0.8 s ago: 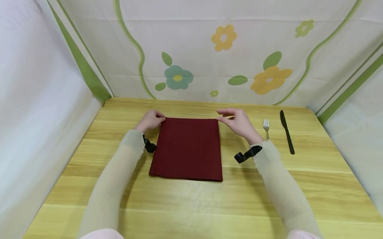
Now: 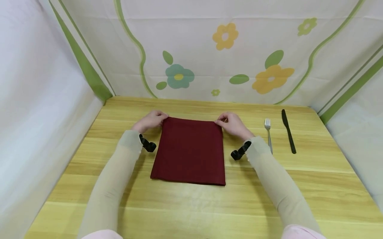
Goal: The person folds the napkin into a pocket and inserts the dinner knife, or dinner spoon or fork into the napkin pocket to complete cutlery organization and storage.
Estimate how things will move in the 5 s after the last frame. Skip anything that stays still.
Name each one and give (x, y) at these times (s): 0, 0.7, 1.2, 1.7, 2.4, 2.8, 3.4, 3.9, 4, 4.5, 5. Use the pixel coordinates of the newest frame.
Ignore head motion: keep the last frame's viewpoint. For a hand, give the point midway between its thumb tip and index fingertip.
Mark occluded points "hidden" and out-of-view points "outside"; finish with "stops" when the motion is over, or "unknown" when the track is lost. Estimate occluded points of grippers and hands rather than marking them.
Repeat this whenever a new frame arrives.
dark red cloth napkin: (190, 150) (189, 158) (197, 155) (207, 148) (208, 136) stops
left hand: (167, 117) (168, 121) (173, 119) (180, 116) (183, 105) (182, 107) (181, 124) (182, 139) (182, 141) (183, 159) (181, 163)
right hand: (216, 122) (220, 129) (228, 127) (235, 117) (233, 106) (230, 108) (233, 124) (238, 138) (238, 142) (235, 157) (235, 159)

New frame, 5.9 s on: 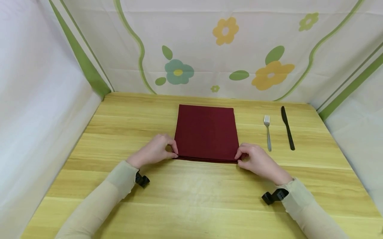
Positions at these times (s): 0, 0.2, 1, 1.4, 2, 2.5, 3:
left hand: (176, 157) (177, 159) (176, 160) (178, 139) (181, 108) (182, 105) (183, 109)
right hand: (238, 162) (238, 164) (239, 165) (239, 154) (240, 155) (240, 157) (240, 161)

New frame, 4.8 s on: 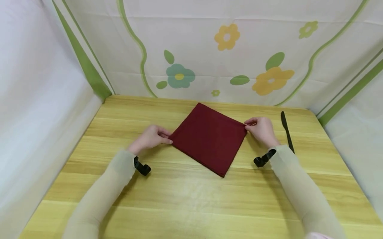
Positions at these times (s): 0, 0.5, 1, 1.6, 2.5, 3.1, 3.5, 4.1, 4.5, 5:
left hand: (172, 139) (177, 153) (179, 164) (182, 146) (225, 155) (238, 163) (236, 162) (237, 161) (235, 159) (225, 143)
right hand: (246, 125) (240, 113) (234, 110) (241, 116) (250, 152) (244, 160) stops

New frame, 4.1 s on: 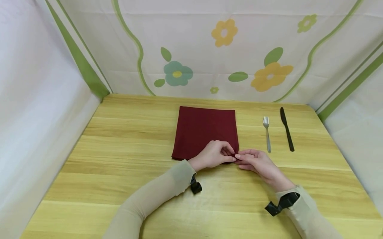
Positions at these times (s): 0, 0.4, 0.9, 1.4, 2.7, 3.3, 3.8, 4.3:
left hand: (236, 159) (234, 156) (223, 141) (203, 125) (184, 108) (183, 105) (182, 106) (175, 102)
right hand: (239, 157) (240, 157) (240, 157) (242, 157) (243, 159) (243, 160) (243, 160) (250, 147)

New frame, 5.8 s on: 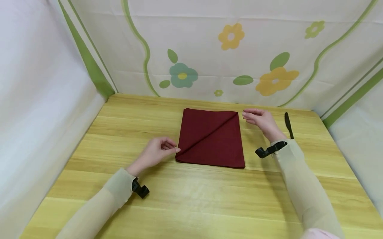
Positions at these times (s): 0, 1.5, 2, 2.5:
left hand: (177, 150) (173, 162) stops
right hand: (245, 111) (236, 114) stops

